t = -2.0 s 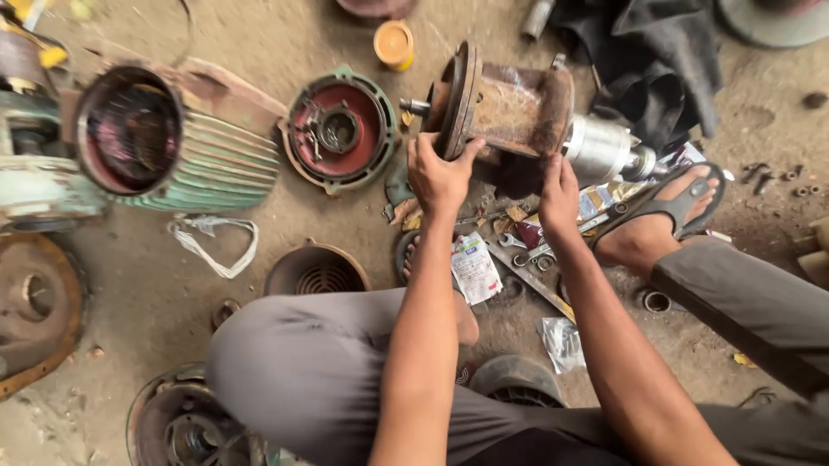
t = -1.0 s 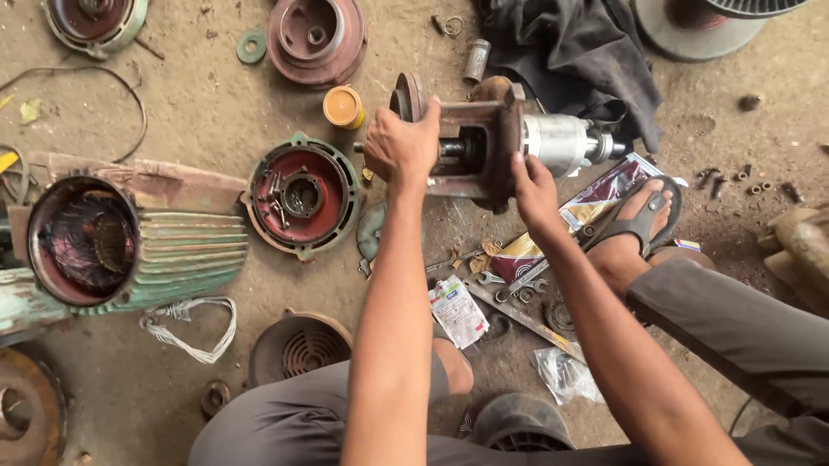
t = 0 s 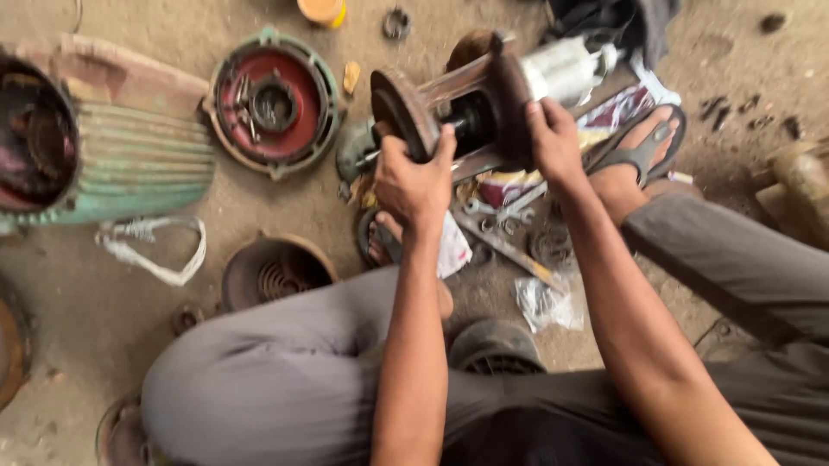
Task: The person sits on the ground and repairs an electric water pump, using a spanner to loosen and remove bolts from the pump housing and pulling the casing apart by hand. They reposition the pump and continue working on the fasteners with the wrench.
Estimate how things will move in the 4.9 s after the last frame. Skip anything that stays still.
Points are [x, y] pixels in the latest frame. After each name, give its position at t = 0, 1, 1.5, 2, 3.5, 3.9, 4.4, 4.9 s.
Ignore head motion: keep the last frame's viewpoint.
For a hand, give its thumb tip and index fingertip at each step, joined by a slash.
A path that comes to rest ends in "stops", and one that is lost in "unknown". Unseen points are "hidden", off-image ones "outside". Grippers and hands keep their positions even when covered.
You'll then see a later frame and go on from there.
long steel ring spanner: [521, 205] [521, 205] [521, 199] [490, 232] [492, 173] [497, 164] [503, 163] [508, 162]
left hand: [449, 129]/[411, 155] [416, 90]/[380, 109] [441, 42]/[410, 36] [437, 47]/[412, 40] [427, 82]/[438, 54] [423, 78]/[443, 50] [434, 91]/[448, 65] [436, 89]/[451, 63]
right hand: [532, 106]/[533, 123] [555, 139]/[555, 148] [541, 199]/[524, 179] [522, 243]/[520, 227] [528, 200]/[518, 187] [545, 177]/[527, 173] unknown

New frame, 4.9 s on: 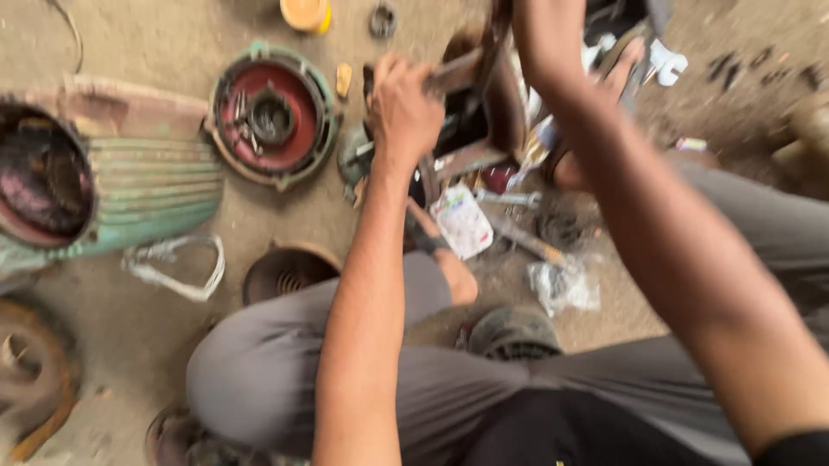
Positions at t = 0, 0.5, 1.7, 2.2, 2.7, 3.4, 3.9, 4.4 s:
long steel ring spanner: [495, 166] [500, 164] [487, 169] [481, 115] [476, 73] [483, 162] [488, 162] [437, 54]

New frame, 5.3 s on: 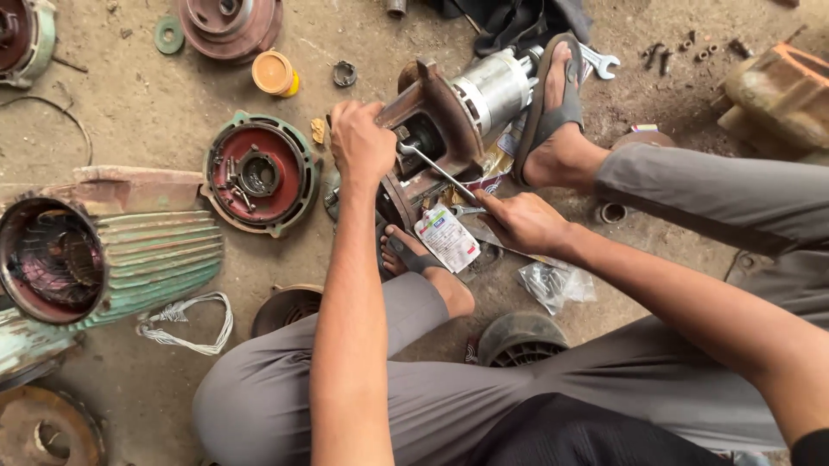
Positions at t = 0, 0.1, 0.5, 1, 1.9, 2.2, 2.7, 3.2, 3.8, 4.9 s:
long steel ring spanner: [444, 175] [444, 174] [446, 182] [395, 98] [450, 179] [444, 184] [441, 162] [407, 96] [449, 176] hidden
right hand: [485, 222]/[476, 193] [484, 220]/[474, 195] [475, 210]/[483, 186] [415, 75]/[419, 71] [484, 215]/[489, 204] [478, 227]/[477, 207] [454, 145]/[453, 138] [390, 64]/[402, 64] [489, 211]/[490, 199] unknown

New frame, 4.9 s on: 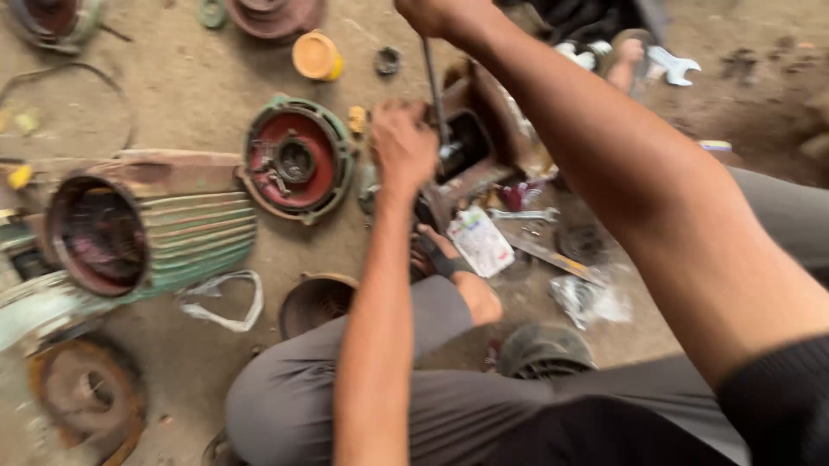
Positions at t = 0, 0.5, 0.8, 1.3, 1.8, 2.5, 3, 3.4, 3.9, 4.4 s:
long steel ring spanner: hidden [485, 91] [502, 174] [501, 174] [507, 171] [513, 168] [497, 181] [501, 181] [501, 132] [501, 89]
left hand: [419, 127]/[424, 109] [424, 125]/[429, 100] [424, 123]/[428, 97] [427, 121]/[431, 94] [429, 133]/[433, 107] [427, 128]/[432, 101] [422, 126]/[430, 98] [425, 124]/[430, 98] [440, 134]/[446, 112] [436, 132]/[444, 106]

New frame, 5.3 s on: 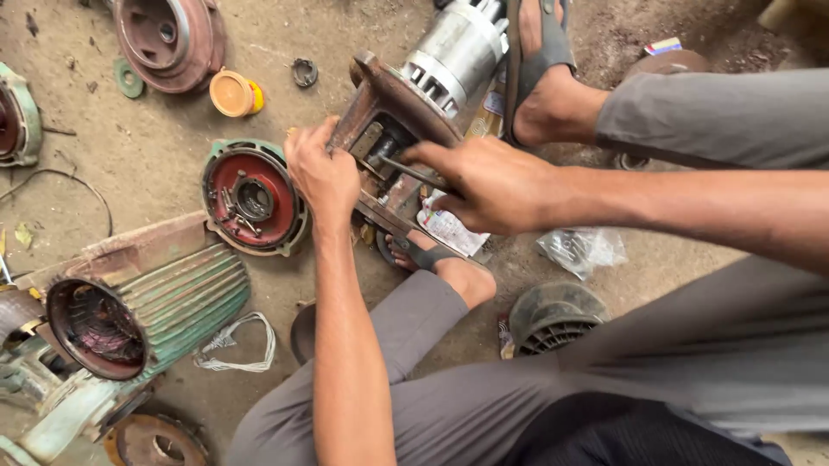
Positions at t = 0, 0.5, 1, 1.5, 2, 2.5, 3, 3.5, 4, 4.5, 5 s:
rusty pump housing with silver rotor: [404, 124] [401, 133] [406, 118] [404, 103] [408, 103] [417, 105] [415, 106] [414, 102] [404, 115] [399, 120] [403, 135]
long steel ring spanner: [420, 176] [334, 120] [433, 136] [456, 135] [435, 164] [368, 61] [382, 39] [449, 158] [430, 161] [431, 184] [344, 125]
left hand: [333, 151]/[333, 118] [338, 162]/[336, 129] [343, 141]/[344, 109] [347, 129]/[345, 98] [347, 129]/[343, 99] [367, 120]/[363, 99] [361, 131]/[357, 103] [348, 128]/[347, 102] [334, 139]/[336, 114] [334, 143]/[335, 118] [338, 160]/[334, 127]
right hand: [442, 208]/[415, 160] [245, 56]/[265, 37] [453, 129]/[472, 117] [503, 153]/[525, 147] [484, 197]/[498, 184] [331, 16]/outside [337, 17]/outside [498, 193]/[509, 178] [485, 197]/[476, 179] [470, 218]/[452, 186] [237, 39]/[255, 37]

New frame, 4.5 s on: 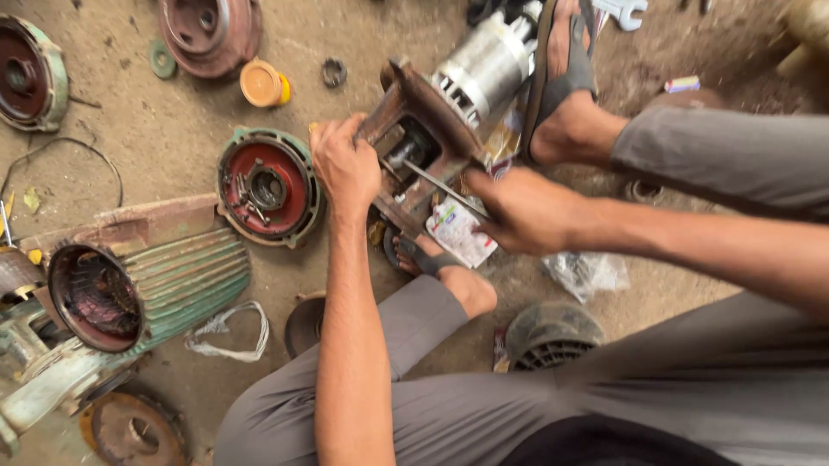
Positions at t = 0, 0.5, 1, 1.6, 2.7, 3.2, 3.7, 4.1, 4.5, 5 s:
rusty pump housing with silver rotor: [422, 127] [424, 141] [423, 137] [431, 119] [433, 130] [432, 129] [436, 113] [435, 112] [425, 131] [433, 127]
long steel ring spanner: [448, 190] [368, 126] [409, 101] [460, 163] [371, 114] [405, 80] [462, 167] [456, 174] [413, 125] [381, 85]
left hand: [357, 142]/[361, 118] [359, 158]/[359, 127] [361, 147]/[365, 121] [368, 137]/[371, 111] [365, 152]/[367, 122] [369, 139]/[373, 112] [375, 128]/[376, 102] [375, 129]/[375, 102] [373, 133]/[375, 107] [378, 141]/[378, 114]
right hand: [482, 228]/[469, 195] [278, 32]/[295, 33] [358, 28]/[375, 35] [518, 192]/[527, 180] [276, 19]/[296, 14] [381, 31]/[401, 19] [513, 203]/[519, 185] [498, 214]/[507, 199] [405, 104]/[416, 80] [316, 9]/[337, 11]

